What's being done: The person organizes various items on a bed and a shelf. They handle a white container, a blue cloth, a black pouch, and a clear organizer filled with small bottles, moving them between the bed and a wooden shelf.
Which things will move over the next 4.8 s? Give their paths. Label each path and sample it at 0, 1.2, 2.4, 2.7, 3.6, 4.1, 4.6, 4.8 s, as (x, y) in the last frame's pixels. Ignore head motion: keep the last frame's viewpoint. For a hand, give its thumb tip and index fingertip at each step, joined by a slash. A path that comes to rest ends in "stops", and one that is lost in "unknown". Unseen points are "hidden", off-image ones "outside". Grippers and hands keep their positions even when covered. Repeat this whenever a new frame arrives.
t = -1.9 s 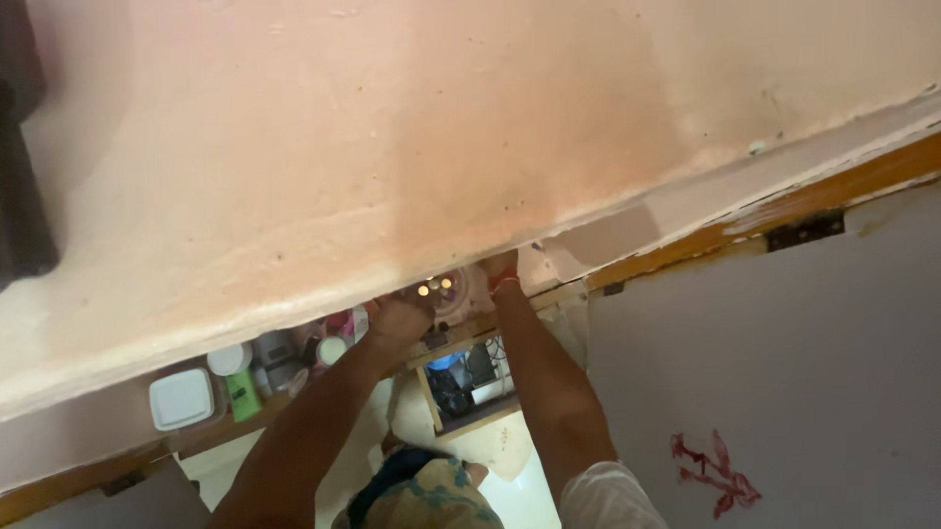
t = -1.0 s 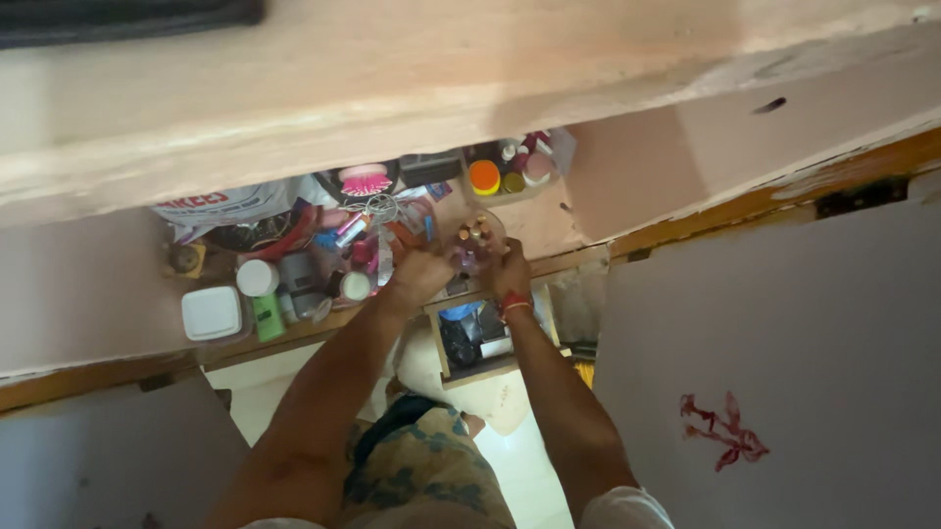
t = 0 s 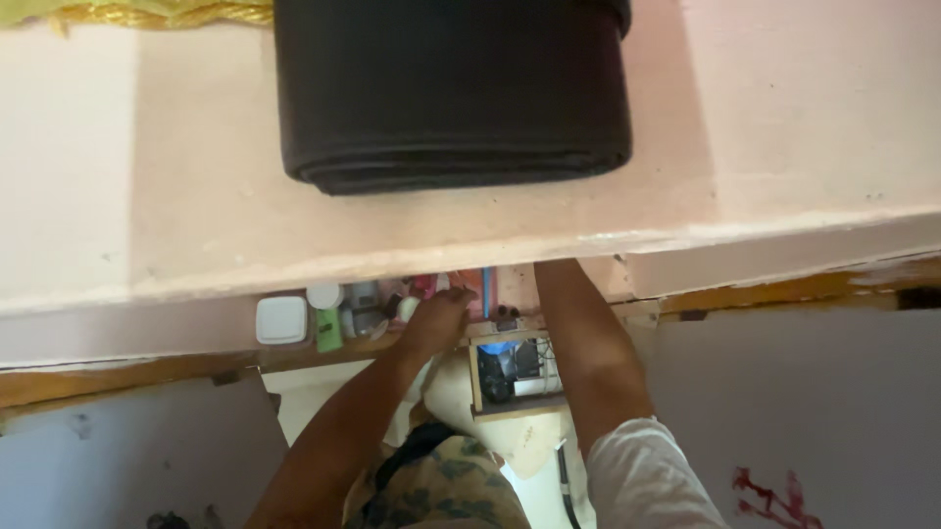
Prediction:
grey cylindrical bottle: (365, 306) (365, 306) (365, 306) (367, 299) (438, 256) (462, 274) stops
small white-capped bottle: hidden (385, 368) (385, 368) (385, 368) (385, 368) (405, 334) (370, 363) (360, 372)
left hand: (465, 315)/(475, 296) (419, 396)/(417, 377) (422, 382)/(414, 353) (410, 402)/(398, 375) (413, 394)/(403, 370) (409, 351)/(407, 336) (403, 339)/(404, 332) (394, 348)/(395, 335)
right hand: (525, 177)/(521, 171) (523, 324)/(527, 326) (473, 294)/(475, 279) (401, 315)/(386, 292) (445, 270)/(439, 236) (436, 306)/(424, 302) (427, 292)/(422, 273) (401, 308)/(394, 289)

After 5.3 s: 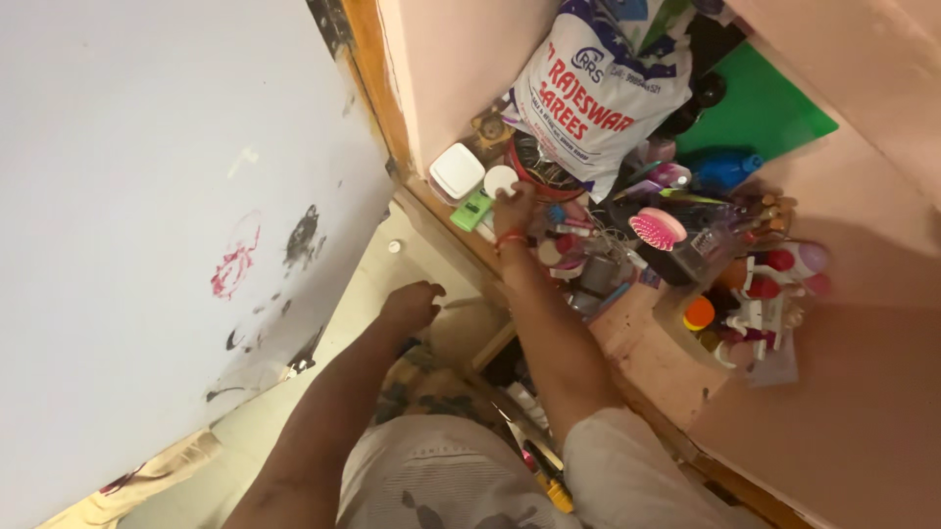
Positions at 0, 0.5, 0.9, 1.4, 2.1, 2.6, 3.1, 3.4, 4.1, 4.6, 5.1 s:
round jar with white lid: (501, 182) (588, 258) (689, 245) stops
green lotion bottle: (472, 210) (472, 210) (472, 210) (472, 210) (489, 203) (552, 276) (771, 297) (741, 275) (743, 261) (757, 271) (757, 271)
left hand: (437, 309)/(442, 294) (460, 313)/(466, 300) (471, 323)/(478, 309) (445, 314)/(450, 301) (427, 320)/(431, 306) (531, 290)/(540, 269) (554, 314)/(574, 287) (540, 316)/(562, 288) (526, 323)/(540, 307) (497, 314)/(512, 295) (449, 303)/(459, 286)
right hand: (494, 193)/(506, 186) (602, 266)/(603, 259) (678, 248)/(690, 232) (565, 272)/(568, 262) (476, 222)/(487, 210) (538, 298)/(554, 261) (769, 303)/(816, 285) (740, 283)/(772, 260) (735, 265)/(762, 256) (669, 295)/(673, 282) (481, 229)/(498, 206)

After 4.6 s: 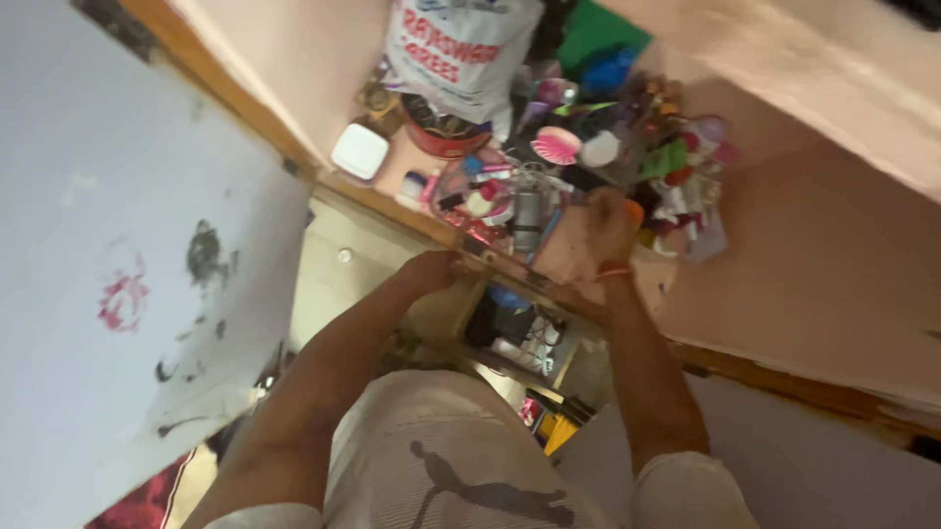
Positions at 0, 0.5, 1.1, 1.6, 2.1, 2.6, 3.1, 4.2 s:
small jar with blue lid: (413, 185) (410, 187) (471, 182) hidden hidden hidden hidden hidden
left hand: (452, 278)/(461, 255) (401, 282)/(406, 263) (404, 272)/(411, 258) (422, 294)/(432, 277) (413, 237)/(413, 234) (431, 189)/(429, 166) (448, 158)/(448, 148) (436, 183)/(423, 174)
right hand: (596, 206)/(597, 193) (411, 203)/(419, 175) (467, 193)/(486, 179) (636, 186)/(646, 185) (533, 235)/(535, 235) (488, 253)/(490, 242) (495, 256)/(499, 247) (527, 240)/(530, 239)

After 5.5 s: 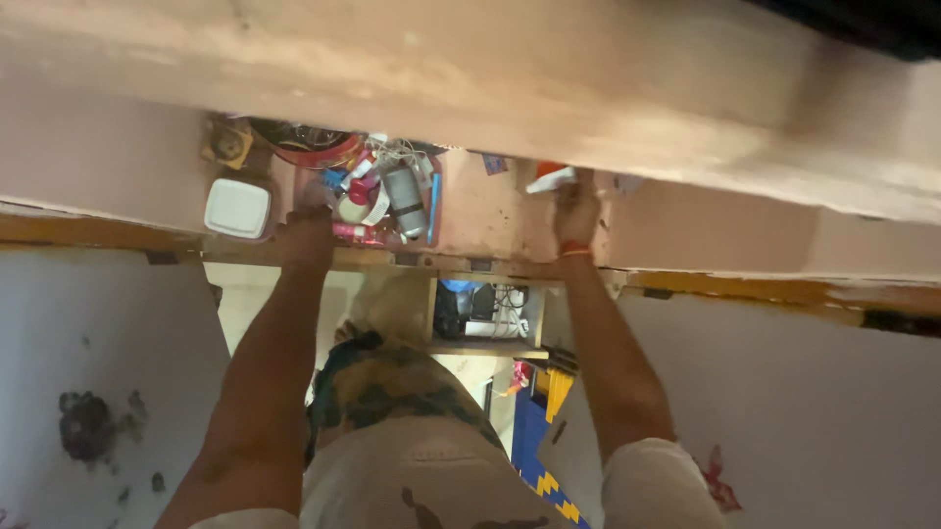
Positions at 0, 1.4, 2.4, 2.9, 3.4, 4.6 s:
small white tube: (551, 181) (617, 217) hidden hidden hidden hidden
flat translucent packet: (631, 168) (631, 168) (640, 105) (643, 109) (643, 109) hidden
left hand: (323, 224)/(321, 217) (313, 264)/(311, 255) (318, 279)/(317, 263) (343, 267)/(344, 230) (319, 339)/(315, 297) outside
right hand: (563, 181)/(563, 167) (619, 206)/(638, 192) (640, 105)/(646, 97) (461, 230)/(460, 210) (382, 263)/(370, 241) outside

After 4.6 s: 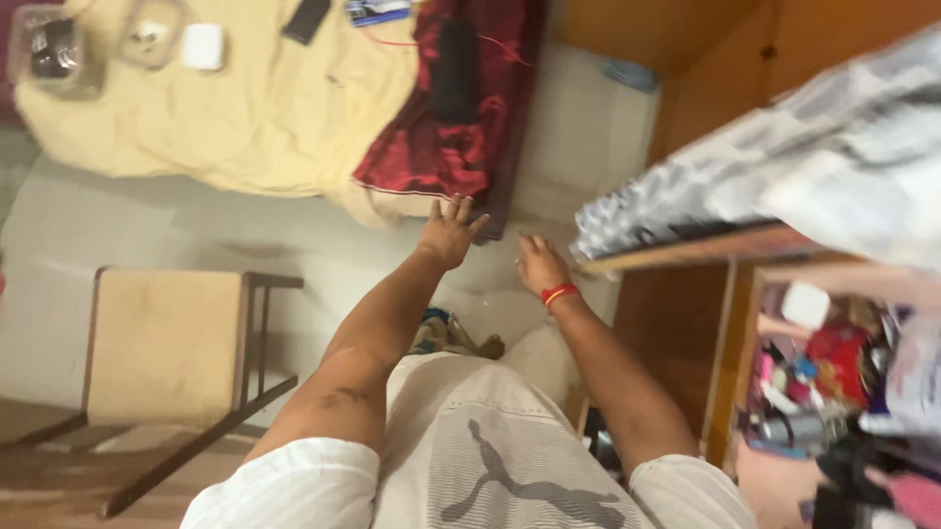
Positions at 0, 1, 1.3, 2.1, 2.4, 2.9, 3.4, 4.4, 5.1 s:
black pouch: (454, 71) (454, 71) (454, 71) (454, 71) (454, 71) (454, 71) (453, 67) (435, 66) (406, 47)
left hand: (461, 240)/(485, 214) (267, 149)/(278, 111) (255, 128)/(263, 88) (226, 95)/(250, 68) (265, 105)/(294, 80) (298, 125)/(328, 105) (314, 114)/(338, 95) (375, 82)/(383, 46) (332, 99)/(342, 67)
right hand: (520, 262)/(519, 235) (374, 141)/(363, 106) (366, 116)/(352, 84) (341, 131)/(349, 103) (366, 156)/(379, 126) (411, 183)/(434, 165) (448, 89)/(468, 68) (444, 59)/(441, 50) (411, 100)/(417, 89)

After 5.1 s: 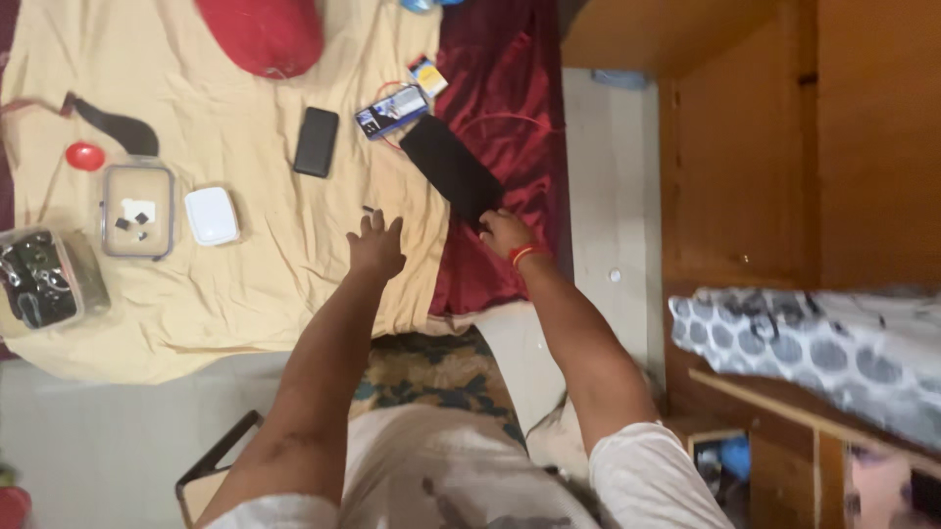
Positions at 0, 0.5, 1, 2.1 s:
black pouch: (451, 169) (443, 181) (451, 186) (458, 203)
left hand: (399, 258)/(397, 218) (387, 257)/(368, 227) (408, 235)/(385, 204) (449, 185)/(460, 186)
right hand: (481, 233)/(481, 217) (430, 147)/(437, 104) (462, 167)/(457, 158) (492, 235)/(511, 226)

